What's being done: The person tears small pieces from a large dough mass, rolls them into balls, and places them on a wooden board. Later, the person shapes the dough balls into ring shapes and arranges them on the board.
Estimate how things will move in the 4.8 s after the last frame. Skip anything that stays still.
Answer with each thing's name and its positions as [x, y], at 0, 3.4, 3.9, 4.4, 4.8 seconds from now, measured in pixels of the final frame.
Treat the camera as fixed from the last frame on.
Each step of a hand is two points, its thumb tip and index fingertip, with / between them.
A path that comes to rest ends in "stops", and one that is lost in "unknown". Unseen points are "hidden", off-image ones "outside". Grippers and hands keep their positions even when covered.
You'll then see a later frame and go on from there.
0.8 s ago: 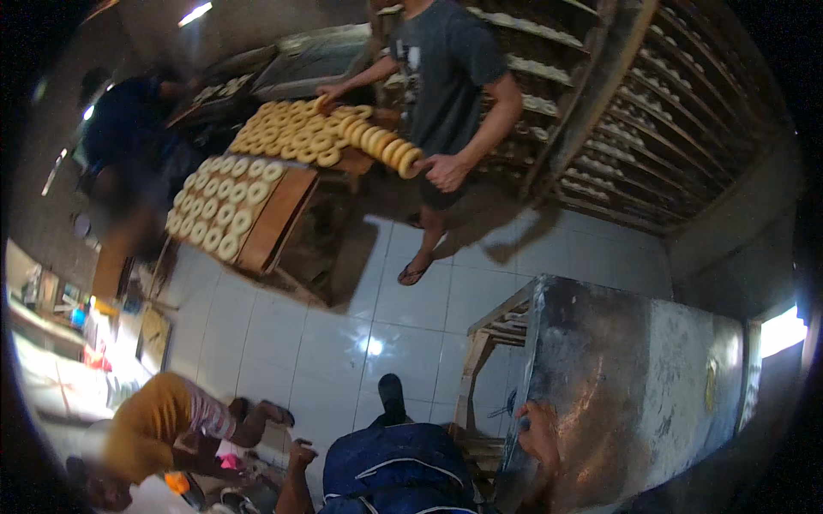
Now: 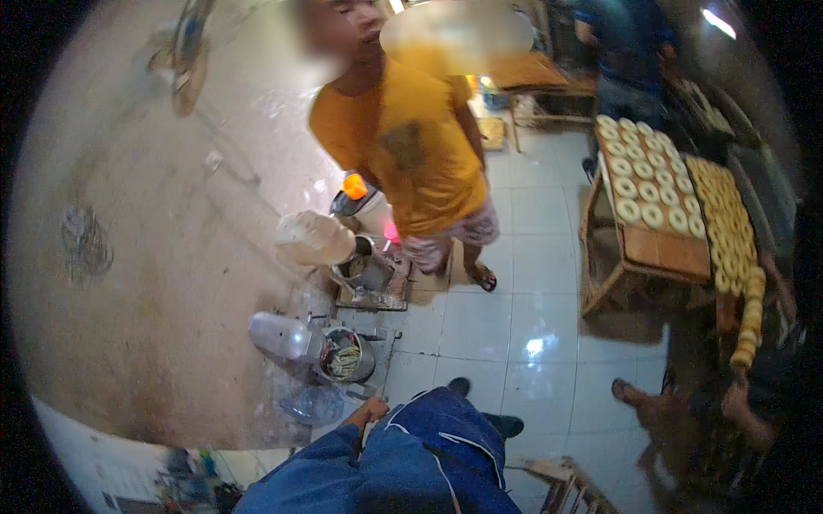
right hand: [545, 499]/[547, 498] [372, 305]/[371, 300] [377, 298]/[377, 293] [373, 296]/[374, 290] [378, 301]/[376, 292]

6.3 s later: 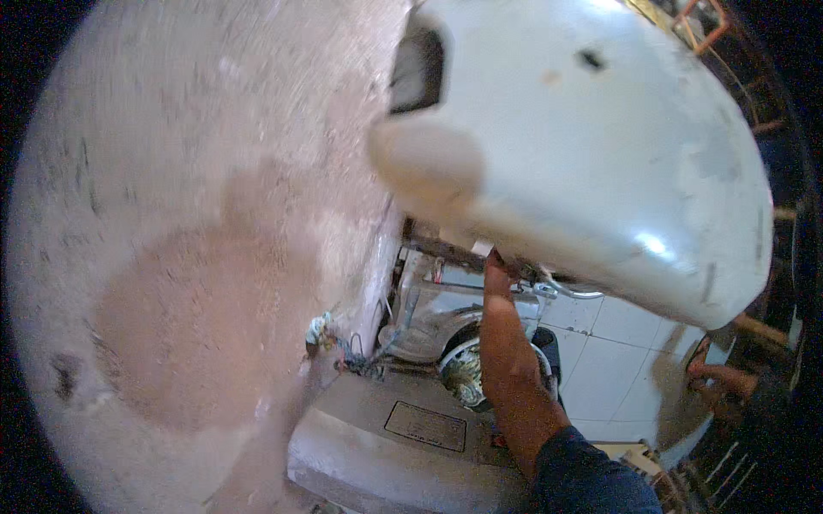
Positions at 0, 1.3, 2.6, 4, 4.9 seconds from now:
right hand: [495, 236]/[501, 231] [692, 92]/[672, 80] unknown

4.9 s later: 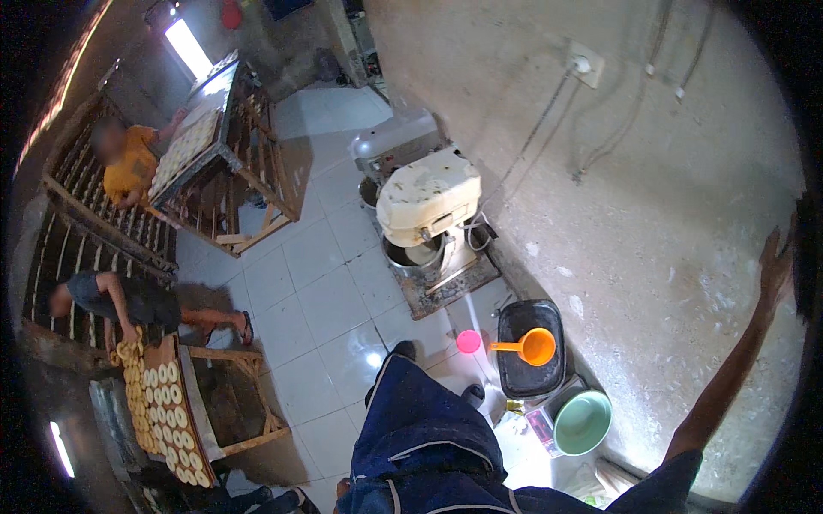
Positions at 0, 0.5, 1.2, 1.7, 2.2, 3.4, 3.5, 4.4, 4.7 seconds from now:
left hand: [353, 469]/[355, 472] [271, 409]/[278, 412] [267, 372]/[276, 378] [254, 323]/[262, 327] [274, 279]/[279, 270] [236, 101]/[240, 101] [233, 97]/[238, 96] [215, 110]/[218, 113] [207, 113]/[205, 121]
right hand: [778, 235]/[784, 228] [501, 295]/[502, 286] [468, 314]/[471, 311] [451, 329]/[452, 330] [359, 302]/[370, 293] [221, 91]/[218, 95] [220, 91]/[216, 95] [219, 113]/[211, 121] [201, 109]/[196, 120]

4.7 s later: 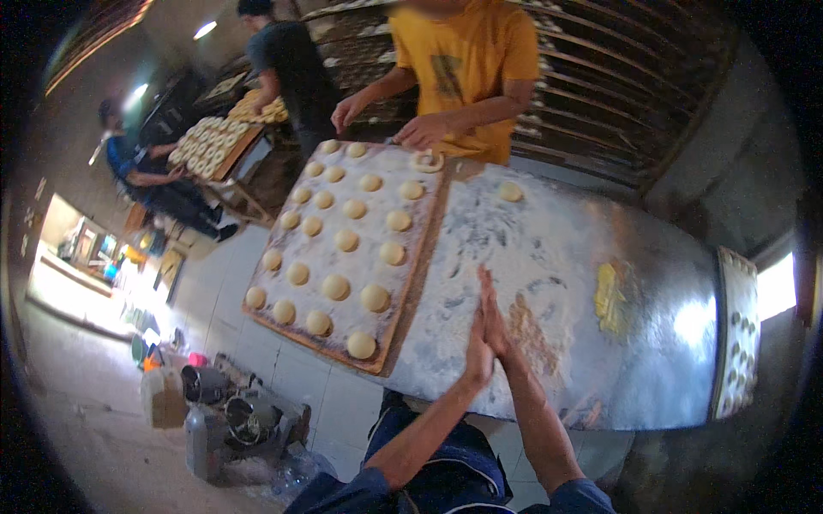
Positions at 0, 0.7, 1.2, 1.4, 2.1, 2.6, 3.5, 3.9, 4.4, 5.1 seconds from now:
pale dough piece: [361, 344] [365, 354] [502, 336] [496, 334] [491, 332] [474, 331] [350, 347] [358, 340] stops
pale dough piece: [319, 323] [329, 328] [467, 321] [456, 323] stops
pale dough piece: [374, 298] [374, 298] [374, 298] [374, 298] [374, 298] [374, 298] [374, 298] [372, 298] [444, 317] [503, 285]
pale dough piece: [336, 287] [336, 287] [336, 287] [336, 287] [336, 287] [336, 287] [336, 287] [336, 287] [341, 292] [550, 338]
left hand: [471, 313]/[481, 297] [335, 337]/[326, 318] [471, 332]/[470, 308] [485, 341]/[477, 320] [486, 337]/[485, 315] [469, 311]/[466, 317] [352, 328]/[352, 331] [364, 334]/[360, 320] [347, 299]/[339, 285] [545, 335]/[543, 325]
right hand: [483, 302]/[482, 272] [365, 364]/[367, 347] [508, 340]/[518, 329] [495, 344]/[510, 337] [515, 320]/[508, 325] [484, 305]/[468, 327] [358, 344]/[367, 344] [383, 312]/[386, 286] [440, 329]/[454, 312] [542, 348]/[555, 325]

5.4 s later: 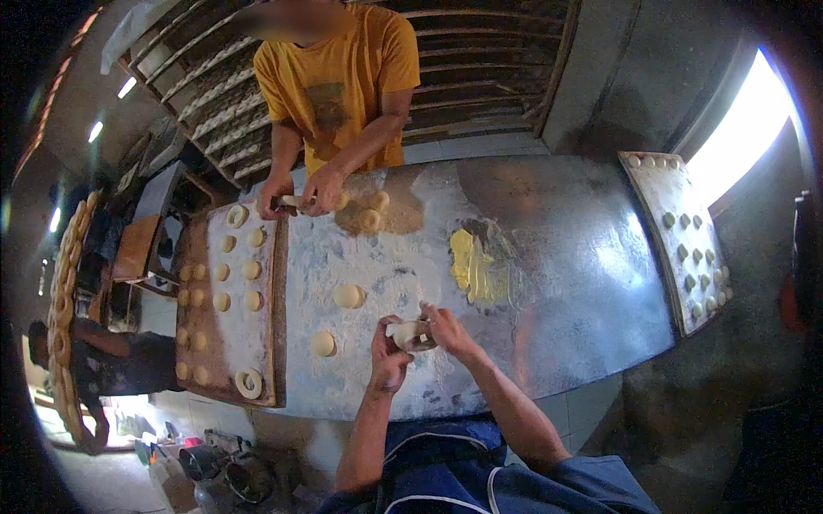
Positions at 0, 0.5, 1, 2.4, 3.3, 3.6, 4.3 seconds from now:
pale dough piece: [323, 343] [323, 343] [323, 343] [327, 351] [378, 361] [373, 366] [255, 393]
pale dough piece: [409, 335] [453, 324] [453, 342] [246, 352] stops
left hand: [409, 340]/[401, 321] [442, 309]/[438, 323] [446, 327]/[448, 335] [288, 354]/[286, 344] [360, 352]/[359, 350] [353, 350]/[356, 359] [233, 385]/[244, 386]
right hand: [425, 305]/[415, 317] [453, 307]/[448, 336] [473, 326]/[461, 346] [331, 358]/[338, 345] [397, 333]/[381, 360] [367, 340]/[369, 365] [241, 383]/[261, 396]

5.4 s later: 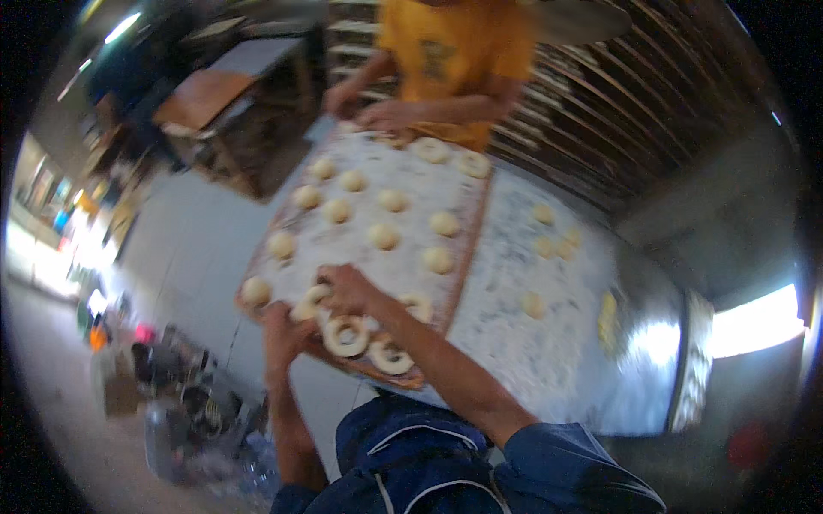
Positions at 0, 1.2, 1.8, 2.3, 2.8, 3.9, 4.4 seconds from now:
pale dough piece: [300, 312] [549, 368] [505, 357] [421, 349] [385, 329] [375, 298] [375, 298]
pale dough piece: [319, 293] [500, 339] [500, 339] [500, 339] [500, 339] [508, 345] [553, 364]
left hand: [310, 326]/[295, 318] [549, 375]/[543, 355] [501, 339]/[493, 345] [409, 331]/[410, 337] [359, 303]/[366, 312] [501, 345]/[497, 339] [547, 365]/[542, 348]
right hand: [326, 304]/[324, 286] [553, 345]/[537, 350] [517, 339]/[498, 350] [424, 335]/[418, 351] [395, 321]/[388, 323] [508, 346]/[514, 337] [560, 370]/[553, 345]

